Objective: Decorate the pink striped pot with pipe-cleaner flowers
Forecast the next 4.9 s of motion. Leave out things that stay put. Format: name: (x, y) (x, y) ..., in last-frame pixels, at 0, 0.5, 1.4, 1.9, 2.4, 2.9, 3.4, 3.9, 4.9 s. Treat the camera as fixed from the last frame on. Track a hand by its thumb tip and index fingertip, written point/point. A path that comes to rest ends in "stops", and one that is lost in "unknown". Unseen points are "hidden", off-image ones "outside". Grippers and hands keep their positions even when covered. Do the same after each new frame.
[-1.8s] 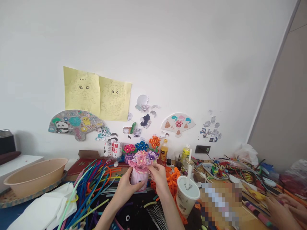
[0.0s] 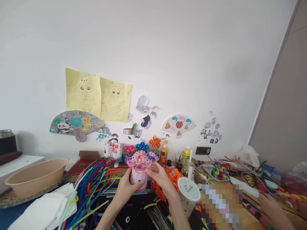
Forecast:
pink striped pot with pipe-cleaner flowers: (139, 172) (138, 169) (138, 164) (138, 161) (139, 160) (140, 160) (141, 159) (140, 162) (141, 163)
left hand: (143, 180)/(138, 168) (139, 182)/(135, 167) (141, 180)/(133, 160) (137, 176)/(124, 152) (136, 177)/(125, 153) (136, 176)/(131, 157) (136, 176)/(131, 157) (123, 165)/(121, 150) (122, 166)/(118, 148)
right hand: (145, 170)/(147, 167) (136, 183)/(139, 164) (136, 175)/(138, 161) (135, 174)/(140, 158) (136, 173)/(142, 157) (136, 173)/(142, 156) (136, 174)/(141, 158) (135, 174)/(142, 157) (137, 179)/(142, 159)

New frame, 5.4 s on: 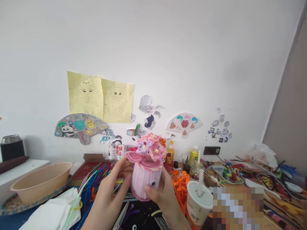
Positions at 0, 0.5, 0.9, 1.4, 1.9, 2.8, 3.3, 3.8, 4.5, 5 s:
pink striped pot with pipe-cleaner flowers: (146, 169) (146, 166) (150, 167) (146, 207) (149, 209) (147, 215) (147, 221) stops
left hand: (131, 174)/(130, 157) (135, 178)/(139, 168) (137, 182)/(141, 176) (122, 178)/(126, 178) (126, 179)/(128, 181) (132, 192)/(131, 193) outside outside outside outside
right hand: (145, 187)/(148, 162) (142, 180)/(149, 161) (148, 180)/(154, 160) (144, 229)/(151, 193) (145, 229)/(154, 200) outside/(151, 199) outside outside outside outside

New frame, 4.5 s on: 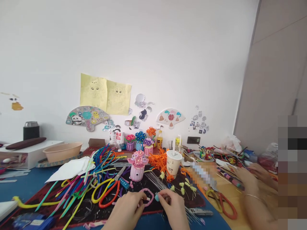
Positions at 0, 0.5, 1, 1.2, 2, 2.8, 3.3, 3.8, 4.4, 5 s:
pink striped pot with pipe-cleaner flowers: (138, 167) (138, 167) (138, 167) (138, 167) (139, 165) (141, 157) (138, 160) stops
small light blue pom-pom: (157, 198) (145, 187) (135, 177) (128, 169) (131, 166) (132, 160) stops
left hand: (141, 204)/(147, 203) (143, 212)/(148, 211) (134, 175)/(133, 179) (128, 167)/(127, 169) (131, 166)/(132, 162) (133, 161)/(131, 159) (133, 159)/(132, 159) (133, 162)/(133, 159) (133, 163)/(132, 161) (132, 162)/(131, 160)
right hand: (160, 194)/(158, 199) (155, 189)/(153, 195) (148, 176)/(146, 180) (148, 173)/(145, 175) (136, 180)/(141, 167) (139, 169)/(142, 162) (134, 175)/(137, 164) stops

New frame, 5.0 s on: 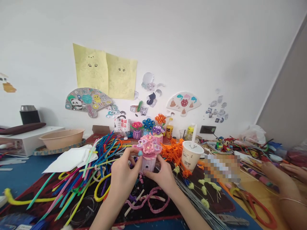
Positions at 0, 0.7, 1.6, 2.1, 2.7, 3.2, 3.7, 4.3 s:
pink striped pot with pipe-cleaner flowers: (149, 155) (147, 156) (149, 159) (150, 162) (148, 158) stops
small light blue pom-pom: (140, 153) (142, 156) (140, 156) (141, 155) (139, 155) (141, 165) hidden hidden
left hand: (141, 156)/(139, 153) (142, 158)/(140, 156) (141, 158)/(138, 158) (141, 158)/(138, 158) (141, 155)/(137, 157) (146, 165)/(142, 166) (146, 164)/(143, 164) (147, 165)/(144, 166)
right hand: (143, 173)/(148, 157) (143, 175)/(147, 158) (145, 175)/(149, 159) (147, 178)/(152, 161) (166, 175)/(163, 175) (141, 167)/(139, 164) (140, 168)/(142, 168) (146, 165)/(146, 169)

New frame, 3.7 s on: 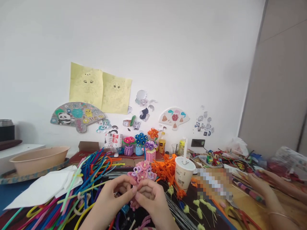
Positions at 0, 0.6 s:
right hand: (134, 194)/(136, 192) (140, 188)/(139, 193)

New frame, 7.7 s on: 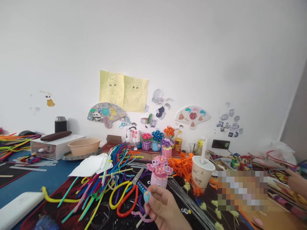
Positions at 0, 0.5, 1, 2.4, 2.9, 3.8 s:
small light blue pom-pom: (147, 197) (148, 194) (150, 191) (154, 169) (154, 169) hidden

